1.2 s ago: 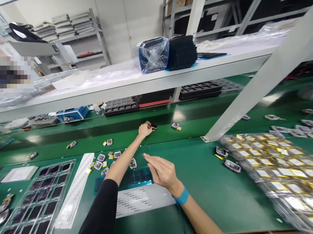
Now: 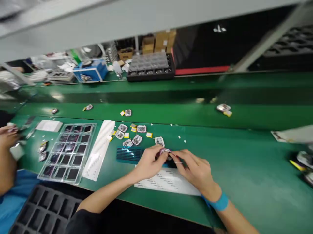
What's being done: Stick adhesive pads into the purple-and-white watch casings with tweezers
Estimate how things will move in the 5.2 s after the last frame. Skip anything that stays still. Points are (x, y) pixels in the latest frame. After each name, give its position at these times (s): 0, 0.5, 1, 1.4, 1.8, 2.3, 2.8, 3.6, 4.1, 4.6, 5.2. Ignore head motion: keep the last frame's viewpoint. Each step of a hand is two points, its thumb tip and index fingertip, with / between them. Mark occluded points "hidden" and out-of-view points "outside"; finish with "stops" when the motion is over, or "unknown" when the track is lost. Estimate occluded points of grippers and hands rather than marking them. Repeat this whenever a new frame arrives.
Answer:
metal tweezers: (172, 161) (179, 162) (180, 165) (181, 166) (181, 164) (176, 167) (185, 165) (238, 192) (212, 204) (225, 207) (221, 200)
purple-and-white watch casing with battery: (165, 153) (169, 149) (169, 150) (171, 154) (170, 153) (168, 152) (171, 154) (181, 183) (180, 184) (182, 184) (191, 186)
left hand: (170, 151)/(167, 158) (170, 147)/(172, 149) (169, 150)/(171, 147) (174, 151)/(172, 152) (172, 149)/(170, 149) (168, 150)/(168, 148) (170, 151)/(166, 151) (172, 183)/(177, 183) (171, 184)/(177, 183) (173, 184)/(178, 183) (192, 197)/(191, 180)
right hand: (175, 154)/(173, 153) (178, 154)/(170, 149) (177, 152)/(173, 152) (181, 153)/(172, 151) (184, 151)/(173, 146) (179, 154)/(170, 149) (176, 154)/(168, 150) (242, 185)/(202, 170) (204, 195)/(194, 196) (216, 199)/(202, 196) (208, 190)/(194, 185)

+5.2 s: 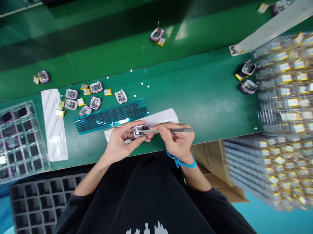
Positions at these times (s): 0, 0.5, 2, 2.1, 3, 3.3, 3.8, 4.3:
metal tweezers: (169, 131) (166, 131) (162, 103) (161, 105) (141, 116) (136, 118) (136, 122) (138, 119)
purple-and-white watch casing with battery: (141, 131) (139, 131) (141, 119) (141, 118) (123, 99) (116, 101) (119, 103) (120, 101)
left hand: (148, 138)/(148, 124) (145, 137)/(146, 124) (138, 119)/(145, 118) (138, 118)/(145, 118) (116, 97)/(114, 101) (112, 99)/(106, 103) (116, 99)/(108, 104) (117, 95)/(111, 99)
right hand: (159, 127)/(148, 128) (155, 127)/(145, 130) (155, 105)/(149, 105) (154, 108)/(147, 106) (135, 115)/(123, 115) (131, 119)/(120, 118) (129, 122)/(121, 121) (133, 118)/(123, 112)

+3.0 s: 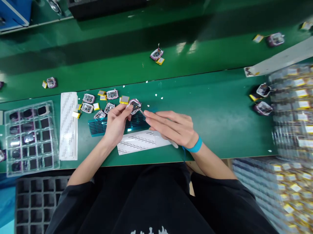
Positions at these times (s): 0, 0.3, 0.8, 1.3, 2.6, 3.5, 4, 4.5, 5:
metal tweezers: (157, 128) (152, 128) (151, 132) (154, 130) hidden (157, 124) (158, 123) (156, 127) (167, 102)
purple-and-white watch casing with battery: (134, 107) (127, 106) (129, 108) (130, 107) (91, 78) stops
purple-and-white watch casing with battery: (156, 55) (156, 55) (156, 55) (156, 55) (153, 60) (138, 119) (137, 119) (139, 124) (141, 124)
left hand: (133, 106)/(131, 110) (130, 107)/(123, 110) (133, 108)/(125, 112) (136, 106)/(129, 108) (151, 60)/(149, 61) (142, 118)/(145, 112) (141, 118)/(144, 113) (147, 121)/(147, 120) (144, 121)/(147, 120)
right hand: (150, 126)/(141, 126) (146, 129)/(137, 128) (144, 131)/(137, 130) (148, 128)/(141, 122) (177, 103)/(167, 107) (148, 118)/(143, 116) (148, 119)/(142, 118) (152, 120)/(141, 113) (165, 103)/(158, 88)

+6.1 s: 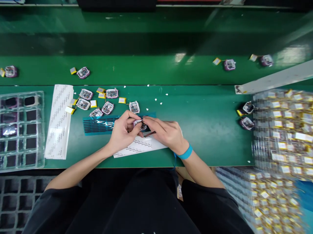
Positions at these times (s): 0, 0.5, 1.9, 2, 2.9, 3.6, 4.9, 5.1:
metal tweezers: (152, 133) (159, 126) (177, 134) (182, 135) (174, 146) (185, 132) (163, 130) (159, 131)
purple-and-white watch casing with battery: (140, 125) (139, 130) (142, 141) (143, 141) (144, 145) (143, 139) (136, 110) (136, 114)
left hand: (144, 124)/(138, 121) (144, 130)/(140, 128) (141, 143)/(147, 142) (142, 142)/(147, 139) (148, 154)/(152, 138) (142, 139)/(148, 133) (137, 110)/(137, 115) (137, 111)/(135, 118)
right hand: (152, 125)/(141, 121) (141, 127)/(145, 126) (172, 131)/(164, 138) (176, 132)/(166, 135) (165, 141)/(153, 144) (174, 131)/(166, 128) (153, 121)/(144, 117) (151, 125)/(143, 123)

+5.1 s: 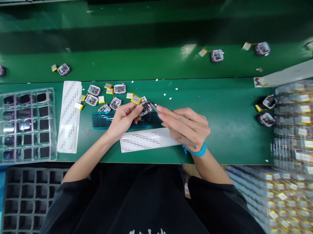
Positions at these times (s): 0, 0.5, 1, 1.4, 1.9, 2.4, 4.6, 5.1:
metal tweezers: (171, 126) (160, 130) (158, 132) (164, 127) (166, 124) (177, 126) hidden hidden
purple-and-white watch casing with battery: (145, 109) (135, 104) (138, 107) (139, 105) (133, 100) (116, 64) (85, 67) (85, 67)
left hand: (147, 106)/(144, 113) (138, 105)/(137, 106) (140, 107)/(138, 110) (143, 105)/(138, 109) (140, 101)/(133, 99) (114, 64)/(113, 66) unknown
right hand: (162, 121)/(155, 118) (152, 126)/(143, 125) (149, 128)/(141, 126) (152, 124)/(143, 119) (156, 120)/(150, 112) (164, 122)/(154, 115) unknown

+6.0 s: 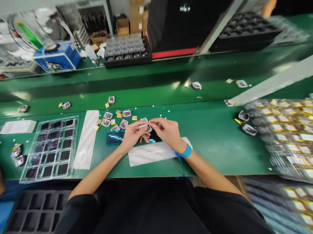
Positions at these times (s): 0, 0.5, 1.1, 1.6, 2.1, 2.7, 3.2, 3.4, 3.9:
metal tweezers: (159, 126) (157, 131) (156, 132) (154, 139) (155, 133) (162, 121) (179, 148) (180, 148) (183, 145)
purple-and-white watch casing with battery: (145, 127) (148, 126) (146, 127) (144, 132) (145, 131) (151, 131) (157, 147) (157, 147) (159, 143)
left hand: (150, 128)/(149, 125) (151, 128)/(150, 124) (150, 127)/(144, 124) (148, 132)/(145, 130) (146, 128)/(143, 131) (151, 130)/(149, 128) (155, 148)/(160, 150) (154, 148)/(159, 150) (157, 145)/(160, 143)
right hand: (150, 123)/(148, 123) (155, 121)/(150, 120) (155, 123)/(148, 122) (155, 128)/(147, 128) (149, 128)/(145, 131) (154, 118)/(152, 127) (179, 144)/(172, 149) (176, 145)/(170, 149) (184, 143)/(176, 148)

